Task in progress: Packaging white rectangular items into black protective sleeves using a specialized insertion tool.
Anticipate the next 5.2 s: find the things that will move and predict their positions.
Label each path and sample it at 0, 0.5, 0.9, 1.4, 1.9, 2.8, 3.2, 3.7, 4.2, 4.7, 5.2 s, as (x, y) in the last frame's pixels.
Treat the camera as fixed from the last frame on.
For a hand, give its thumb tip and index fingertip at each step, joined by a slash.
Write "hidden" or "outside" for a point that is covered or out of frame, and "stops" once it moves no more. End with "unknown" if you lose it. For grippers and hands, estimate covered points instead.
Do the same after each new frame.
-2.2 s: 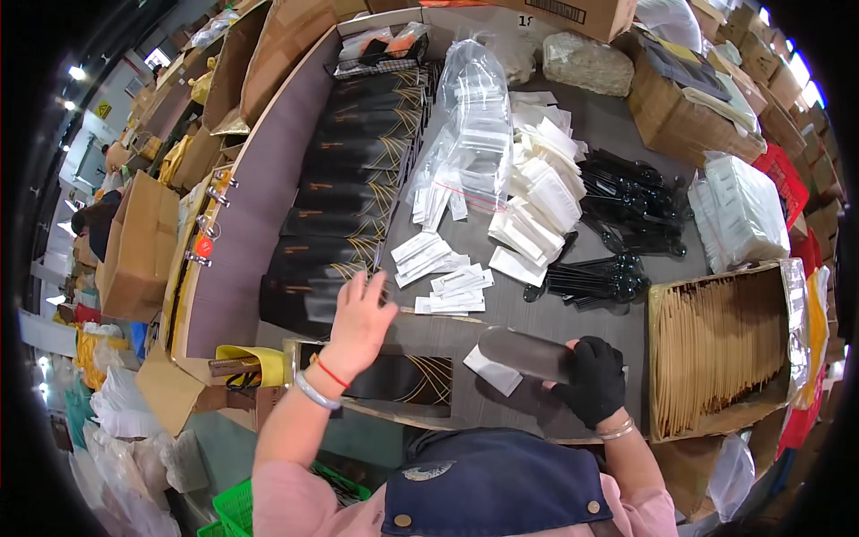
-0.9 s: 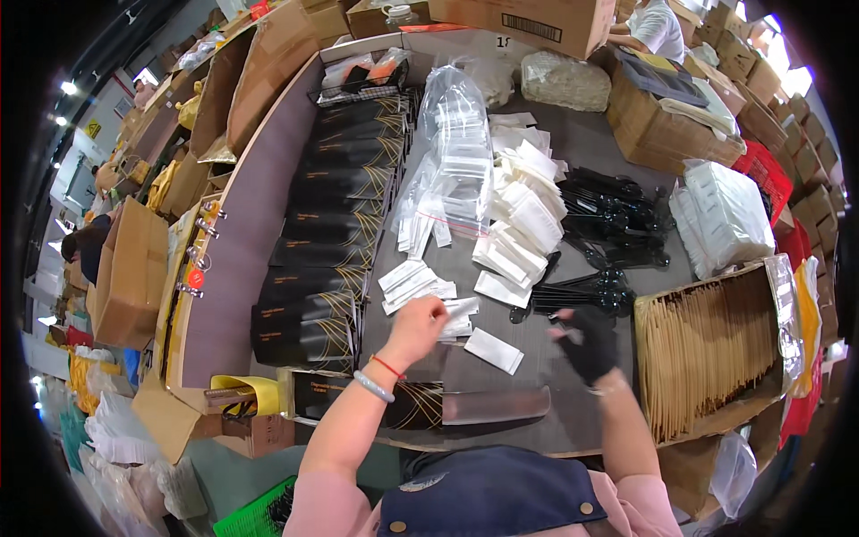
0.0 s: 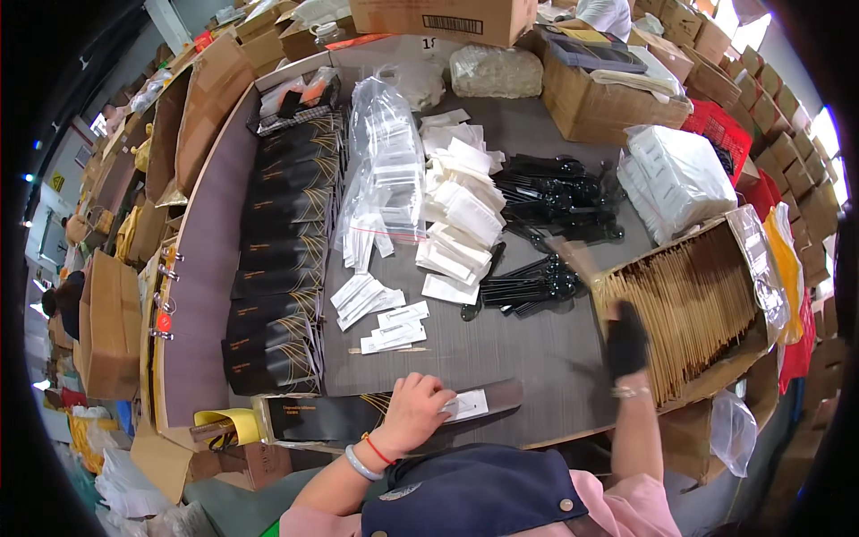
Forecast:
metal insertion tool: (489, 399) (489, 399) (489, 399) (489, 399) (489, 399) (476, 401) (419, 408) (459, 394) stops
black sleeve with gold print: (336, 418) (336, 418) (336, 418) (320, 416) (358, 414) (271, 355) stops
white napkin and packet: (460, 405) (452, 409) (446, 414) (443, 414) hidden hidden hidden hidden hidden hidden hidden
white napkin and packet: hidden hidden hidden hidden hidden hidden hidden hidden (463, 368) (464, 368) (457, 402)
stack of white napkins: (452, 255) (452, 255) (452, 255) (452, 255) (452, 255) (452, 255) (452, 255) (446, 288) stops
pair of wooden chopsticks: (580, 266) (515, 303) (443, 400) (460, 409) (467, 409) hidden hidden hidden hidden hidden hidden
left hand: (446, 415)/(453, 397) (431, 435)/(440, 417) (429, 435)/(437, 414) (411, 436)/(401, 397) (439, 427)/(445, 387) (418, 409)/(383, 376) (411, 401)/(385, 363) (394, 335)/(390, 329) (378, 340)/(374, 329) (454, 375)/(446, 365) (441, 407)/(443, 391)
right hand: (609, 317)/(615, 304) (553, 300)/(553, 299) (479, 404)/(485, 395) (500, 413)/(482, 394) (471, 413)/(473, 404) (500, 419)/(503, 380) (436, 411)/(434, 370) (462, 317)/(458, 280) (490, 289)/(493, 263) (673, 345)/(680, 343) (567, 347)/(579, 330)

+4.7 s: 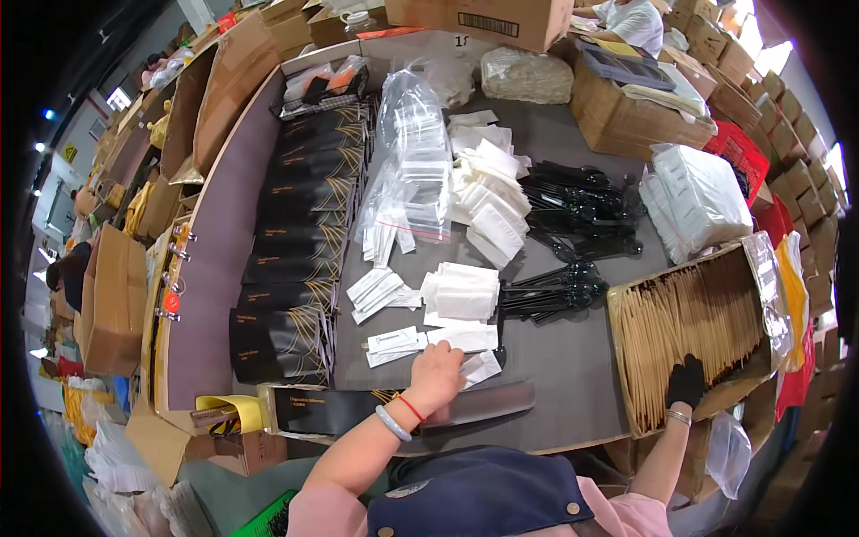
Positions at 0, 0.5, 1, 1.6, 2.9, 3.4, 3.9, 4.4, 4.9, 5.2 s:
black sleeve with gold print: (338, 411) (338, 411) (338, 411) (338, 411) (339, 409) (339, 408) (341, 407) (345, 407) (370, 409) (375, 403)
white napkin and packet: (475, 369) (468, 404) (458, 408) (455, 409) (455, 399) (461, 397) (462, 396) (464, 393) hidden hidden
pair of wooden chopsticks: hidden (570, 300) (535, 321) (526, 348) (492, 376) (495, 377) (483, 377) (482, 397) (471, 407) hidden
black plastic spoon: hidden hidden (533, 347) (495, 400) (482, 392) (479, 389) (469, 381) (478, 386) hidden hidden
left hand: (464, 376)/(457, 365) (450, 408)/(453, 392) (440, 434)/(449, 418) (431, 440)/(437, 415) (421, 429)/(409, 381) (419, 427)/(432, 396) (423, 422)/(438, 391) (423, 421)/(436, 390) (442, 422)/(456, 383) (442, 419)/(464, 390)
right hand: (678, 361)/(685, 359) (577, 355)/(590, 339) (546, 361)/(555, 353) (526, 390)/(528, 387) (515, 414)/(524, 372) (520, 398)/(521, 382) (521, 394)/(516, 376) (525, 399)/(512, 385) (488, 416)/(486, 403) (468, 416)/(479, 387)

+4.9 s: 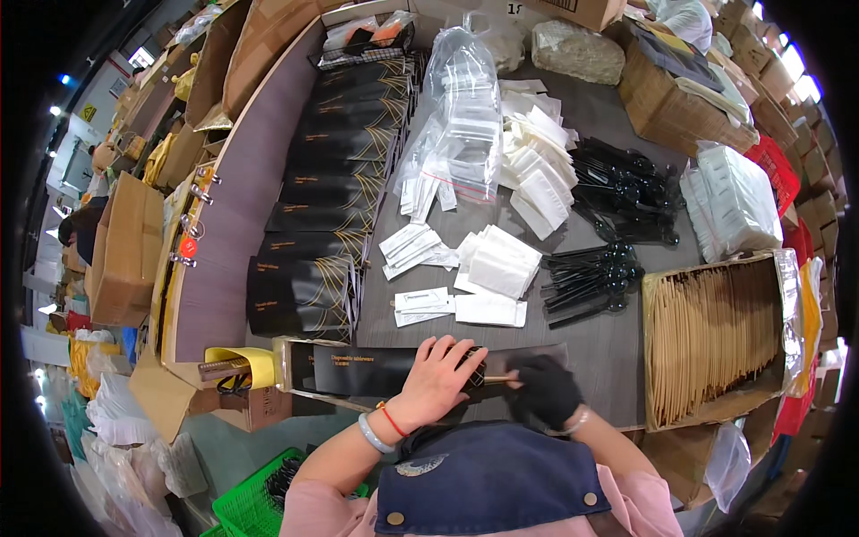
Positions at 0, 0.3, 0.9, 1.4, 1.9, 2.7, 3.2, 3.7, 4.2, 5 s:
metal insertion tool: (510, 360) (517, 365) (520, 369) (501, 381) (497, 378) (497, 378) (497, 378) (497, 378) (497, 378) (531, 359)
black sleeve with gold print: (393, 372) (398, 366) (298, 299) (298, 299) (298, 299) (298, 299) (298, 299) (298, 299) (298, 299) hidden
black sleeve with gold print: hidden hidden (364, 375) (364, 375) (364, 375) (364, 375) (364, 375) (364, 375) (390, 376) (296, 283)
white napkin and packet: hidden hidden hidden hidden (436, 301) (486, 313) (492, 370) (477, 384) hidden hidden
pair of wooden chopsticks: hidden hidden hidden hidden hidden (703, 346) (564, 295) (461, 392) (479, 383) hidden
left hand: (465, 392)/(486, 353) (465, 389)/(493, 361) (448, 377)/(429, 339) (449, 381)/(413, 335) (417, 304)/(415, 291) (471, 325)/(473, 310) (479, 377)/(480, 359) (455, 415)/(465, 391) (457, 401)/(466, 358) (369, 320)/(374, 309)
right hand: (512, 391)/(512, 377) (494, 388)/(509, 359) (536, 392)/(548, 352) (510, 401)/(513, 361) (663, 343)/(677, 328) (677, 348)/(675, 340) (592, 319)/(596, 308) (510, 387)/(506, 372) (505, 391)/(497, 372) (542, 385)/(560, 348)

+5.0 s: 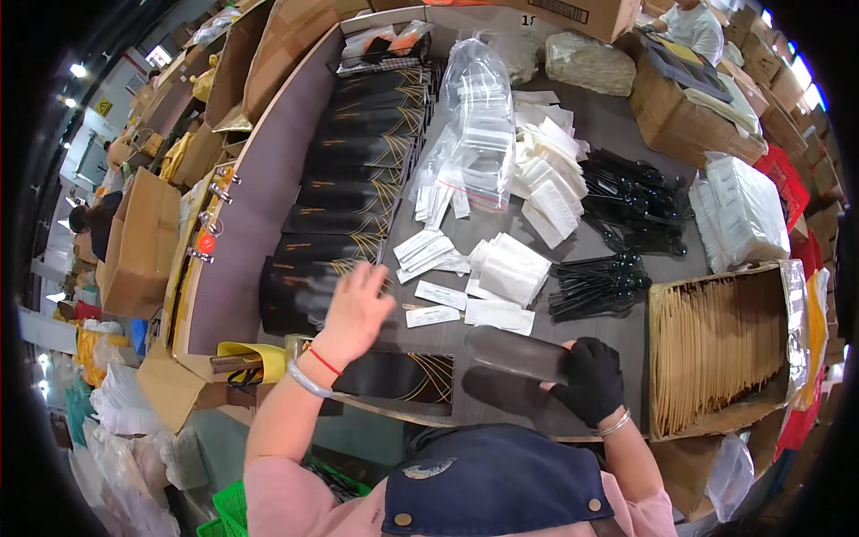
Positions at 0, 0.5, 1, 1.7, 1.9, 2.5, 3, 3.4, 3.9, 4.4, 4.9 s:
metal insertion tool: (532, 358) (521, 381) (509, 381) (509, 381) (509, 381) (509, 381) (509, 381) (509, 381) (509, 381) (533, 352) (531, 381)
black sleeve with gold print: (383, 376) (383, 376) (383, 376) (383, 376) (383, 376) (383, 376) (383, 376) (369, 376) (405, 372) (310, 292) (310, 292)
white napkin and packet: (432, 315) (432, 315) (437, 314) (496, 316) (501, 314) (494, 380) (485, 380) (485, 383) hidden hidden hidden
pair of wooden chopsticks: hidden hidden hidden hidden (700, 309) (553, 318) (609, 338) (510, 381) (504, 379) hidden hidden
black plastic spoon: hidden hidden hidden hidden hidden hidden (516, 367) (507, 367) (499, 365) hidden hidden
left hand: (380, 322)/(385, 311) (453, 381)/(420, 339) (428, 325)/(425, 312) (477, 327)/(481, 307) (483, 329)/(483, 313) (458, 412)/(472, 389) (453, 412)/(468, 382) (444, 406)/(444, 363) (475, 395)/(484, 355) (397, 331)/(407, 320) (456, 380)/(426, 339)
right hand: (544, 390)/(563, 354) (538, 406)/(553, 366) (617, 353)/(633, 336) (705, 374)/(717, 366) (683, 340)/(685, 332) (590, 337)/(594, 330) (570, 356)/(572, 349) (556, 383)/(544, 367) (507, 383)/(509, 373) (538, 385)/(555, 349) (536, 402)/(550, 363)

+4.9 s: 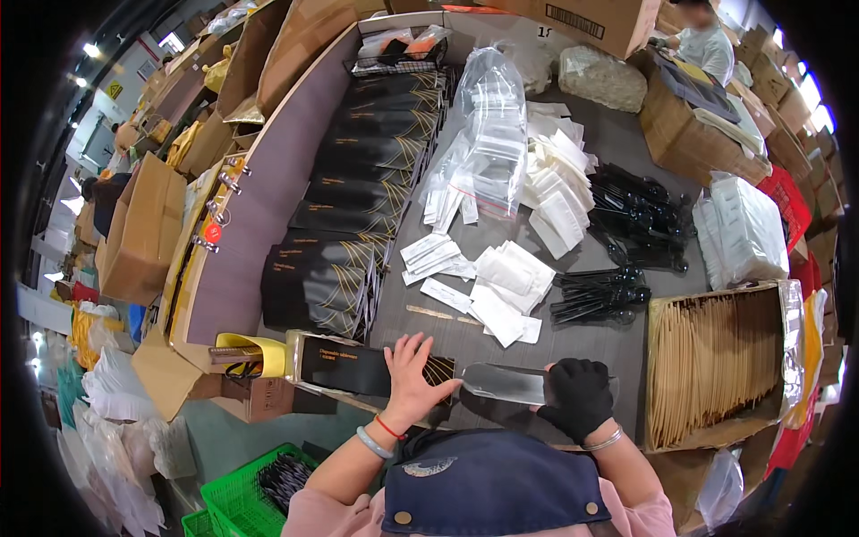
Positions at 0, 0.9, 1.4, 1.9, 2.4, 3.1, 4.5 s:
white napkin and packet: (446, 294) (451, 303) (493, 313) (497, 322) (504, 331) (506, 382) (499, 322)
pair of wooden chopsticks: hidden hidden hidden hidden (635, 289) (615, 324) (679, 338)
left hand: (457, 384)/(428, 341) (434, 307)/(433, 302) (474, 318)/(484, 304) (480, 340)/(479, 312) (479, 335)/(480, 320) (486, 379)/(488, 364) (475, 340)/(473, 319)
right hand: (536, 409)/(551, 371) (686, 378)/(703, 374) (689, 384)/(694, 385) (704, 387)/(718, 380) (614, 330)/(628, 319) (606, 357)/(622, 348) (631, 366)/(632, 356)

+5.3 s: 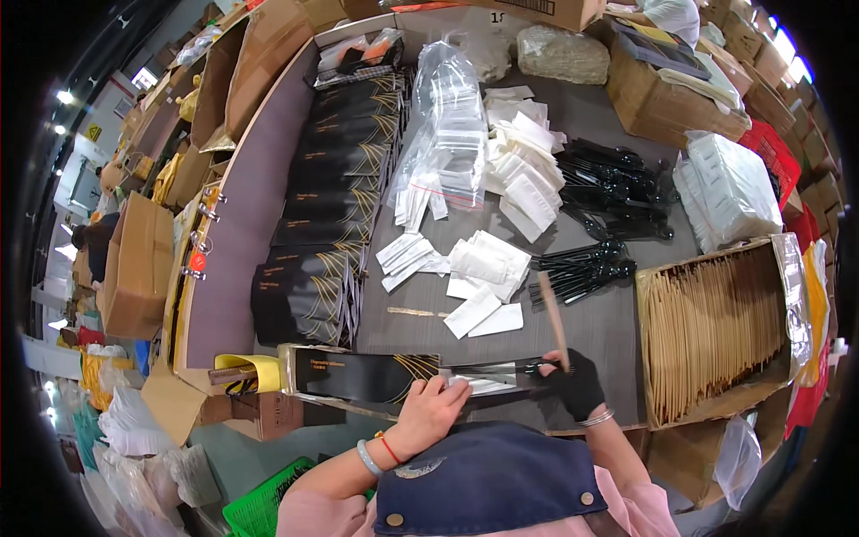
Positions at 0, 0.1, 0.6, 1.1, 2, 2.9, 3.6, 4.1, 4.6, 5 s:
metal insertion tool: (502, 376) (502, 376) (502, 376) (481, 373) (546, 346) (544, 351) (505, 382) (481, 376) stops
black sleeve with gold print: (366, 376) (366, 376) (380, 375) (390, 375) (310, 246) (317, 232) stops
row of black sleeves: (334, 184) (334, 184) (334, 184) (334, 184) (331, 160) (341, 156) stops
pair of wooden chopsticks: (554, 320) (508, 350) (478, 383) hidden hidden hidden hidden hidden hidden hidden
black plastic spoon: (502, 368) (487, 372) (473, 367) hidden hidden hidden hidden hidden hidden hidden
bunch of small white packets: (409, 259) (409, 259) (409, 259) (409, 259) (409, 259) (409, 259) (409, 259) (407, 261) (429, 289) (420, 292)
left hand: (455, 414)/(467, 391) (447, 413)/(457, 390) (455, 400)/(456, 357) (454, 389)/(479, 363) (370, 270)/(327, 217) (388, 296)/(379, 262) (444, 378)/(406, 339) (411, 298)/(398, 276) (429, 316)/(425, 316) (463, 331)/(456, 314)
right hand: (545, 366)/(546, 358) (523, 373)/(525, 362) (499, 388)/(491, 370) (487, 391)/(495, 358) (550, 376)/(574, 344) (552, 378)/(570, 347) (516, 404)/(523, 364) (560, 353)/(571, 323) (697, 362)/(703, 353) (713, 355)/(714, 350)

